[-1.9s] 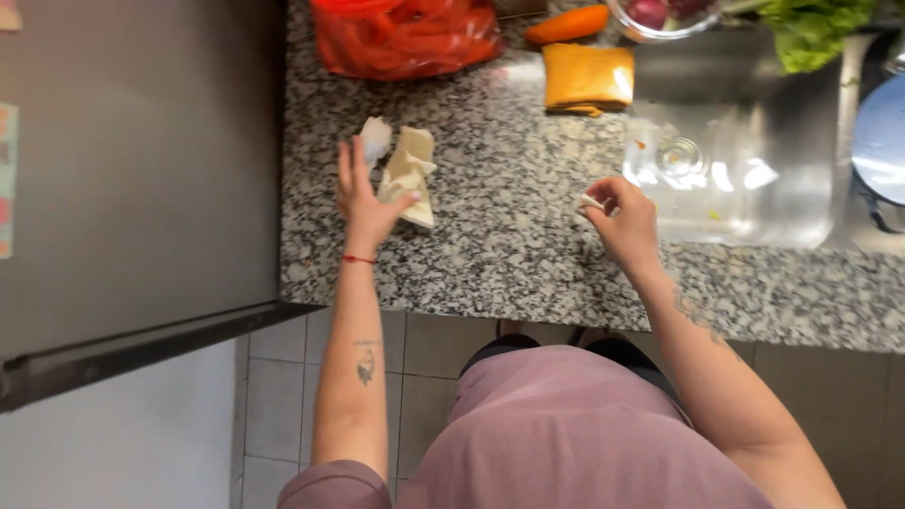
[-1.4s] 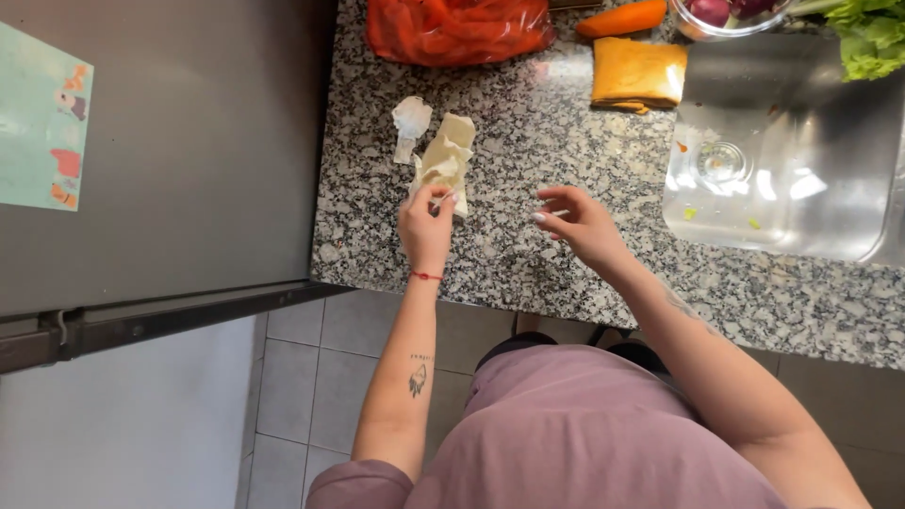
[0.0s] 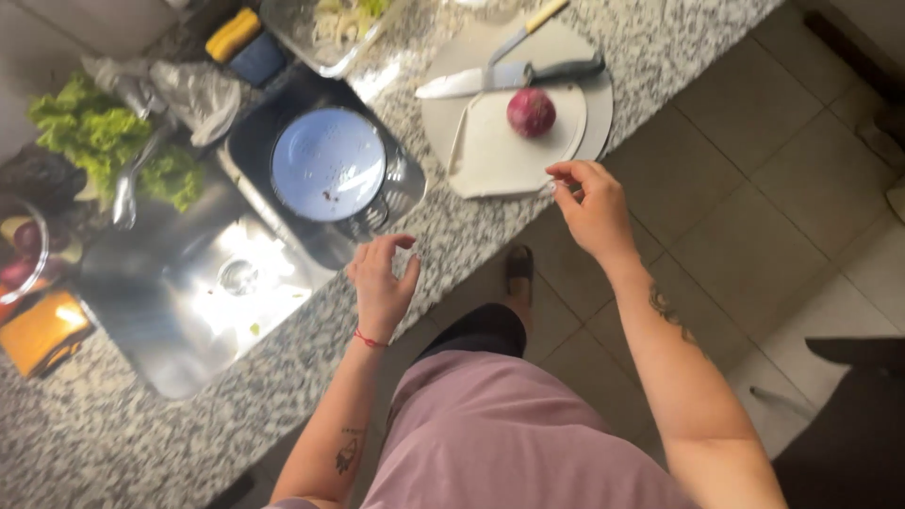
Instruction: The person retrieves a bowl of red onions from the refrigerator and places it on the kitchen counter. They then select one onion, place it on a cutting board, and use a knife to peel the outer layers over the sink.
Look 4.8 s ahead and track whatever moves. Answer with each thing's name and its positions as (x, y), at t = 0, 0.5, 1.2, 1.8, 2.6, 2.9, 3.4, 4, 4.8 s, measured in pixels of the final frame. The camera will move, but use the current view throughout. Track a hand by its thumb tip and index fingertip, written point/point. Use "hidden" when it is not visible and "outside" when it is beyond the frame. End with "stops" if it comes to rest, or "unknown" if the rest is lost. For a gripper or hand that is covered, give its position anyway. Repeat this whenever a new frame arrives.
red onion: (530, 112) (553, 64) (514, 39) (248, 242) (49, 336) (30, 315) (31, 293) outside outside
small knife with cream handle: (526, 30) outside outside (267, 208) (87, 295) (63, 284) (46, 272) (21, 289) (86, 273)
left hand: (414, 257)/(413, 241) (565, 111)/(518, 68) (554, 70)/(462, 74) (227, 235)/(257, 199) (80, 301)/(101, 279) (57, 298)/(76, 269) (59, 277)/(78, 246) (11, 313)/(22, 275) outside/(5, 330)
right hand: (551, 186)/(547, 172) (558, 21)/(544, 7) (536, 8)/(523, 22) (334, 263)/(327, 205) (157, 345)/(188, 278) (140, 326)/(183, 273) (119, 305)/(174, 264) (85, 292)/(154, 284) (148, 278)/(154, 267)

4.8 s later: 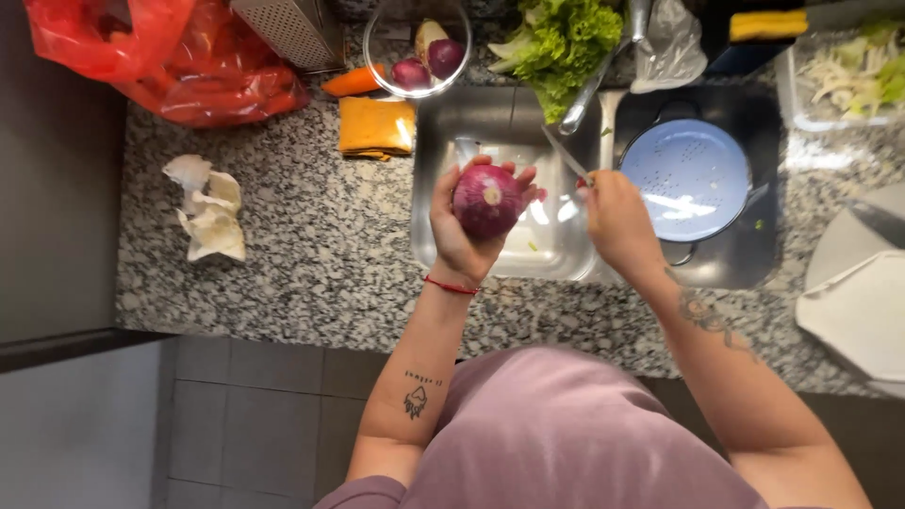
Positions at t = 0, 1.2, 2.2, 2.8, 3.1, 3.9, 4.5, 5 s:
red onion: (486, 199) (513, 222) (522, 216) (517, 201) (505, 182) (488, 189) (447, 216) (375, 277)
small knife with cream handle: (574, 165) (532, 200) (529, 196) (517, 185) (500, 180) (746, 176) (901, 173) hidden
clear plastic tray of vegetable scraps: (848, 76) (848, 76) (848, 76) (848, 76) (848, 76) (883, 67) (851, 134) (525, 240)
left hand: (454, 165)/(484, 159) (493, 182)/(522, 182) (498, 178)/(527, 174) (489, 167)/(519, 160) (477, 161)/(505, 149) (464, 162)/(482, 156) (425, 192)/(439, 185) (364, 244)/(397, 237)
right hand: (580, 195)/(586, 188) (500, 269)/(559, 222) (508, 257)/(567, 214) (503, 245)/(560, 217) (504, 229)/(554, 221) (807, 129)/(833, 134) (839, 208)/(853, 187) (544, 320)/(554, 286)

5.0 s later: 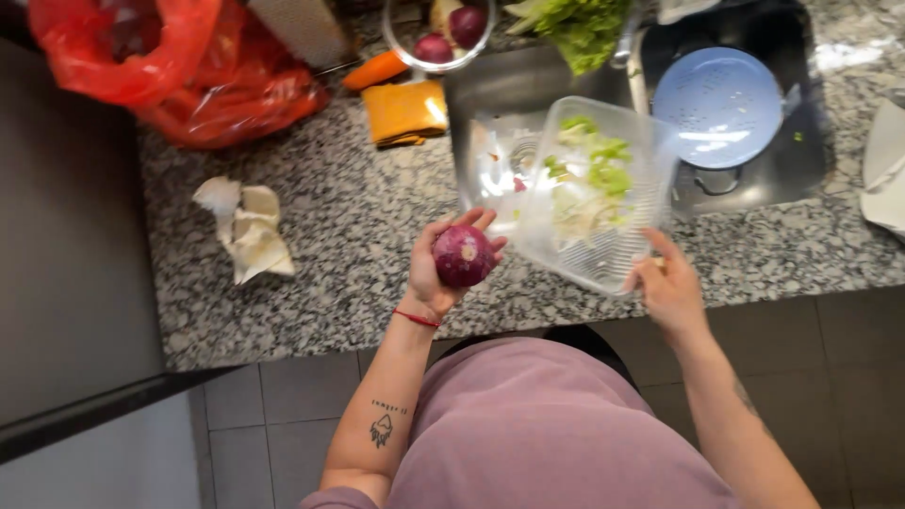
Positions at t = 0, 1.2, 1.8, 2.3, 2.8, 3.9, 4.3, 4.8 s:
red onion: (462, 256) (401, 218) (384, 197) (326, 189) (367, 200) (338, 186) (362, 198) (367, 198)
small knife with cream handle: hidden (388, 213) (380, 251) (407, 177) (361, 195) (386, 219) (367, 189) (370, 200)
clear plastic tray of vegetable scraps: (594, 194) (399, 205) stops
left hand: (447, 224)/(476, 210) (374, 189)/(401, 177) (354, 175)/(379, 164) (292, 167)/(323, 160) (334, 167)/(376, 165) (289, 153)/(341, 151) (321, 156)/(368, 162) (328, 158)/(377, 165)
right hand: (644, 264)/(645, 228) (390, 239)/(437, 235) (389, 250)/(422, 241) (403, 216)/(425, 195) (360, 223)/(394, 189) (389, 237)/(416, 218) (373, 228)/(403, 182) (379, 227)/(411, 189)

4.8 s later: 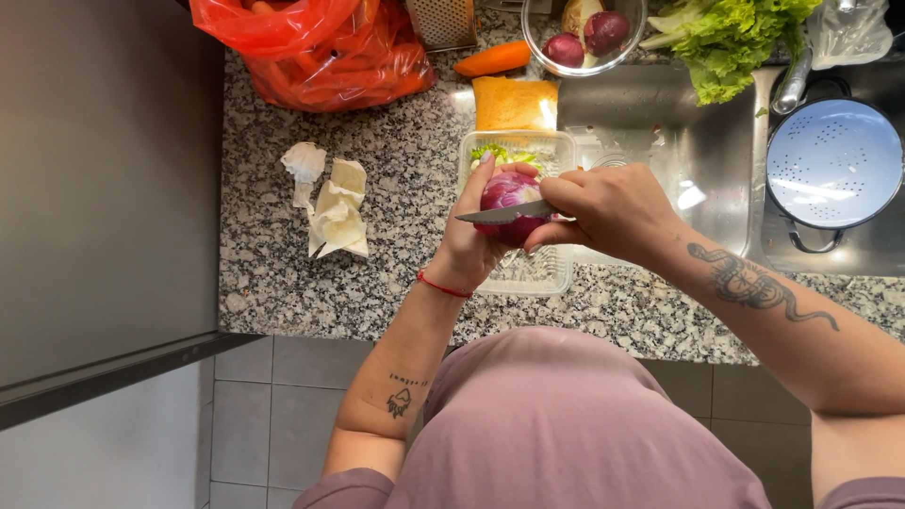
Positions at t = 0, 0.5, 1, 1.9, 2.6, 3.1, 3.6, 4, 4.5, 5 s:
red onion: (511, 206) (506, 198) (466, 167) (503, 185) (504, 177) (489, 168) (477, 182) (498, 186) (502, 200) (511, 198)
small knife with cream handle: (523, 212) (517, 206) (529, 257) (516, 189) (514, 151) (500, 239) (528, 174) (547, 152) (524, 176) (531, 160)
left hand: (482, 158)/(526, 173) (462, 156)/(510, 164) (421, 142)/(460, 145) (456, 164)/(493, 153) (483, 185)/(487, 162) (454, 175)/(475, 171) (452, 165)/(470, 151) (469, 174)/(492, 158) (469, 165)/(519, 154) (488, 161)/(516, 160)
right hand: (527, 242)/(571, 209) (529, 215)/(571, 207) (529, 266)/(558, 253) (510, 220)/(559, 201) (522, 202)/(568, 187) (516, 243)/(554, 230) (540, 196)/(551, 196) (534, 202)/(564, 185) (509, 239)/(555, 197) (498, 243)/(557, 190)

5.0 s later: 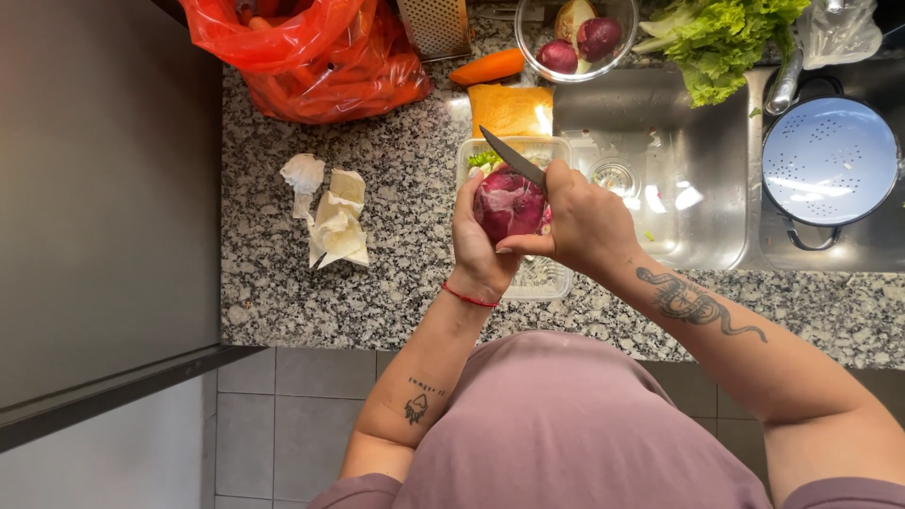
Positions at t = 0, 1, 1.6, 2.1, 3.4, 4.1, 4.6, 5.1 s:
red onion: (509, 206) (499, 190) (485, 184) (480, 170) (503, 188) (446, 195) (475, 213) (496, 234)
small knife with cream handle: (527, 168) (505, 154) (483, 154) (480, 153) (522, 172) (522, 193) (553, 176) (517, 209)
left hand: (485, 170)/(513, 169) (466, 162)/(489, 158) (449, 164)/(477, 152) (438, 152)/(466, 137) (543, 221)/(495, 167) (398, 188)/(444, 151) (441, 185)/(485, 166) (478, 189)/(525, 190)
right hand: (497, 251)/(554, 197) (492, 228)/(546, 181) (477, 227)/(536, 193) (483, 217)/(531, 189) (540, 181)/(548, 239) (543, 213)/(550, 210) (563, 190)/(572, 190) (519, 276)/(553, 223)

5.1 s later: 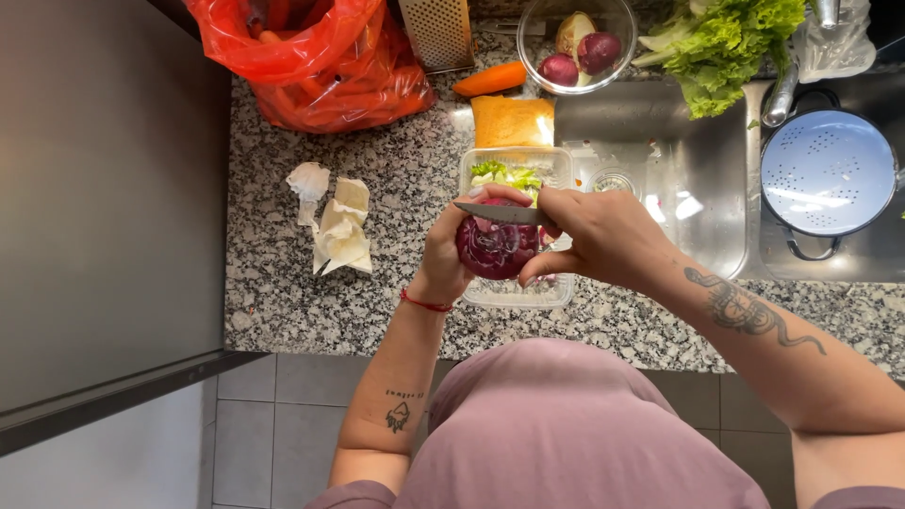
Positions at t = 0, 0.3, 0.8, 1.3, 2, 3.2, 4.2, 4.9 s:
red onion: (498, 239) (498, 236) (467, 202) (497, 225) (506, 223) (485, 205) (457, 194) (491, 214)
small knife with cream handle: (519, 215) (516, 219) (517, 287) (517, 196) (517, 210) (512, 202) (525, 245) (501, 221)
left hand: (481, 195)/(526, 196) (478, 191)/(525, 195) (442, 174)/(477, 161) (476, 185)/(511, 181) (483, 181)/(516, 183) (463, 161)/(490, 162) (433, 157)/(464, 160) (480, 175)/(506, 187)
right hand: (521, 281)/(554, 229) (525, 261)/(559, 232) (521, 292)/(548, 269) (505, 259)/(544, 218) (512, 251)/(556, 236) (498, 234)/(543, 224) (535, 264)/(542, 256) (505, 240)/(544, 229)

